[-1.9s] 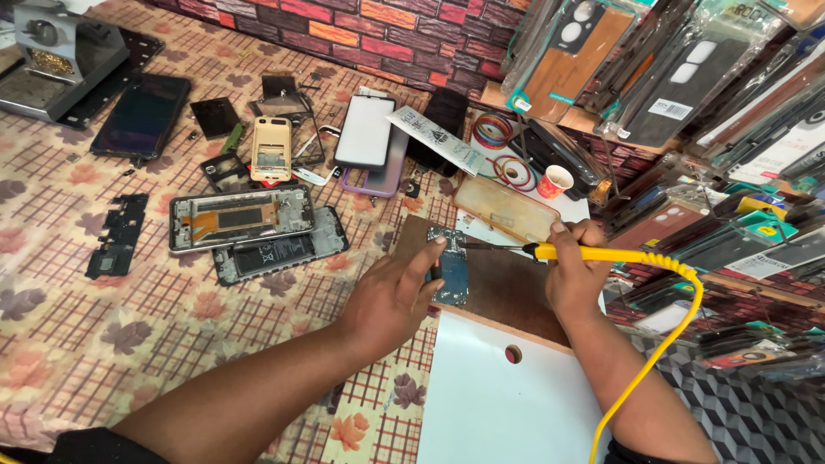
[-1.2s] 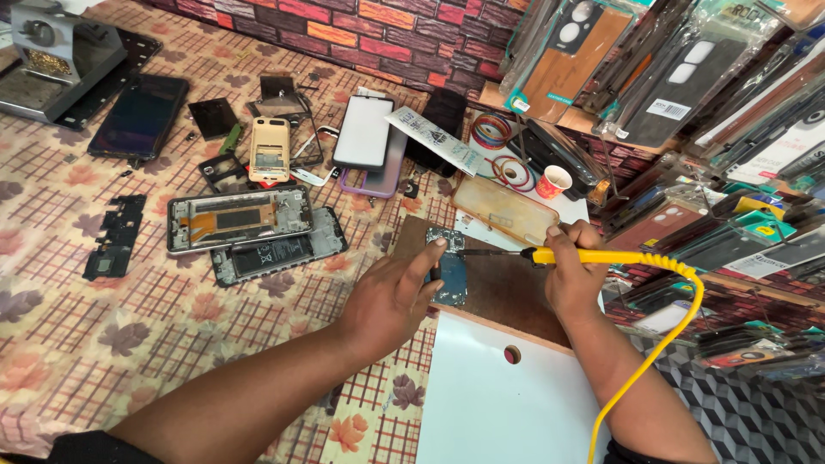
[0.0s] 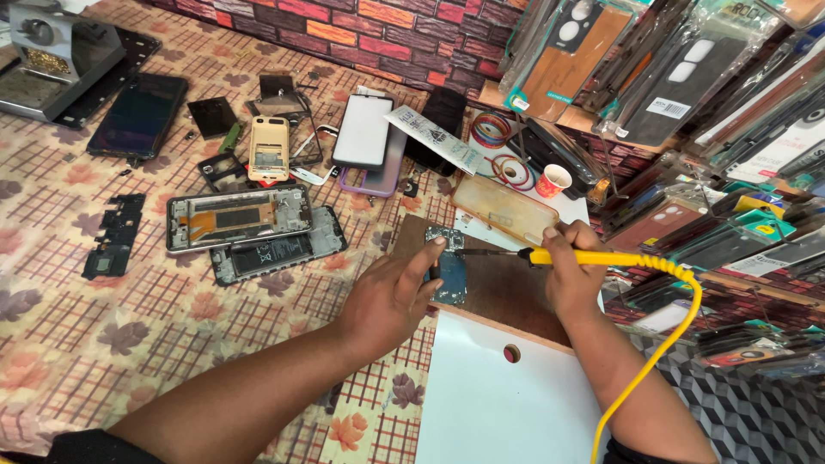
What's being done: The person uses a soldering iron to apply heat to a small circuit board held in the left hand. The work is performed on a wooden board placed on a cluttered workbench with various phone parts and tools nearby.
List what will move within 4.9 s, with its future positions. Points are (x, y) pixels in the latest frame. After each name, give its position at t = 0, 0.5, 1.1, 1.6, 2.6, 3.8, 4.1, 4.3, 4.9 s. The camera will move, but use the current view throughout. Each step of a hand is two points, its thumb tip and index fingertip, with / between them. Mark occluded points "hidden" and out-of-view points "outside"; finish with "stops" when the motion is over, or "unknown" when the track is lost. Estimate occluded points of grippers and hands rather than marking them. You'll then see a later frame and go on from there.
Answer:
yellow soldering iron: (562, 258) (572, 247) (565, 253) (568, 255) (563, 262) (568, 253) (565, 256) (563, 259) (541, 300)
left hand: (438, 287)/(436, 240) (437, 287)/(435, 242) (425, 271)/(407, 221) (415, 259)/(388, 210) (425, 270)/(407, 221) (435, 277)/(422, 236) (436, 279)/(425, 239) (438, 285)/(435, 256) (436, 288)/(442, 259)
right hand: (549, 232)/(567, 255) (566, 225)/(576, 248) (551, 230)/(566, 255) (555, 231)/(566, 255) (546, 239)/(558, 260) (555, 229)/(567, 256) (552, 232)/(566, 258) (551, 235)/(565, 257) (519, 271)/(543, 292)

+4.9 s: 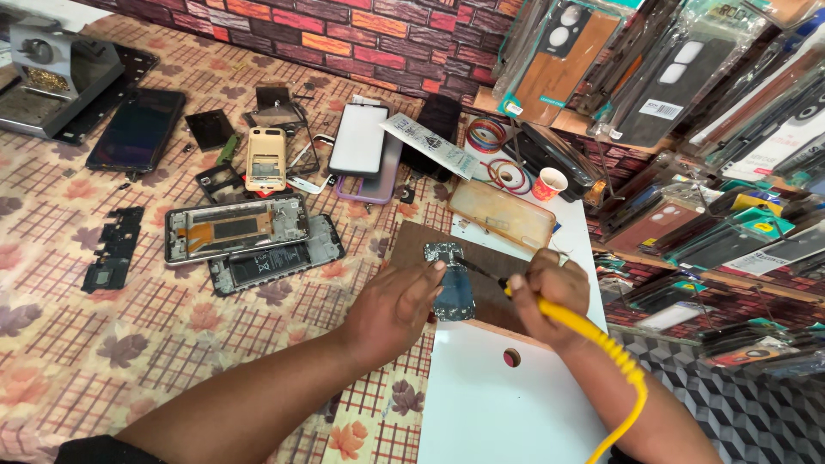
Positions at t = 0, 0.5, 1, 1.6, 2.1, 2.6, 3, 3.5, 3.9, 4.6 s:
yellow soldering iron: (538, 304) (561, 255) (546, 262) (555, 256) (558, 252) (559, 249) (554, 252) (537, 275) (561, 250) (549, 265)
small black and orange screwdriver: hidden hidden (401, 248) (402, 259) (409, 266) (419, 279) stops
left hand: (434, 295)/(438, 266) (435, 294)/(437, 265) (412, 273)/(382, 220) (418, 278)/(411, 264) (422, 283)/(420, 273) (426, 294)/(425, 274) (429, 296)/(426, 279) stops
right hand: (515, 276)/(539, 296) (553, 233)/(561, 255) (530, 238)/(545, 262) (545, 233)/(553, 256) (544, 230)/(557, 253) (550, 227)/(555, 246) (543, 230)/(550, 249) (523, 254)/(542, 272) (556, 227)/(560, 247) (536, 240)/(551, 262)

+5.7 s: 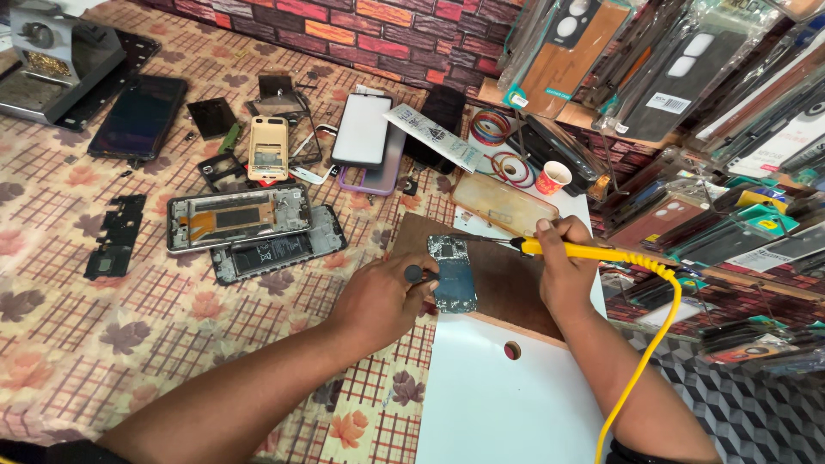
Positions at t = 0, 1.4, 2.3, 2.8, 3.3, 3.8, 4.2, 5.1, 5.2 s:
yellow soldering iron: (554, 249) (551, 248) (539, 269) (545, 255) (553, 248) (547, 248) (541, 250) (552, 244) (551, 246)
right hand: (544, 227)/(550, 244) (540, 225)/(545, 242) (521, 248)/(539, 263) (532, 231)/(544, 250) (544, 224)/(549, 243) (538, 225)/(540, 244) (530, 229)/(538, 247) (546, 223)/(546, 239) (544, 222)/(545, 240)

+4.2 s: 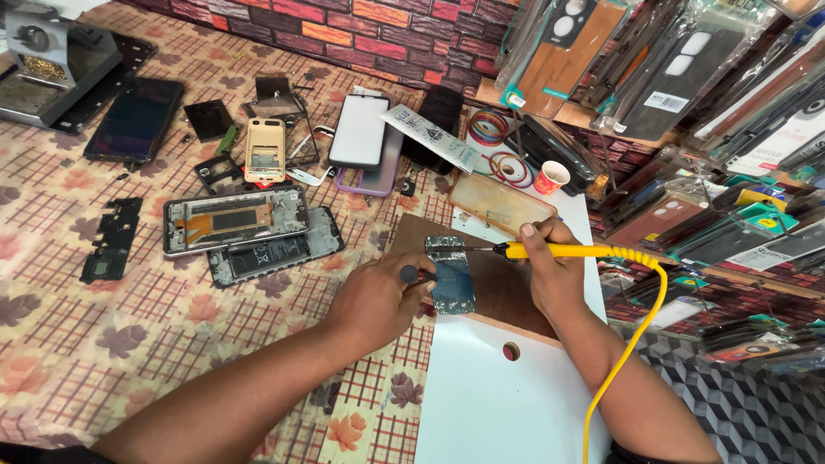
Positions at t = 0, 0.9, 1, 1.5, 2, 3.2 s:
right hand: (528, 229)/(536, 247) (543, 223)/(544, 239) (541, 222)/(543, 240) (536, 223)/(540, 243) (521, 242)/(539, 260) (538, 224)/(545, 244)

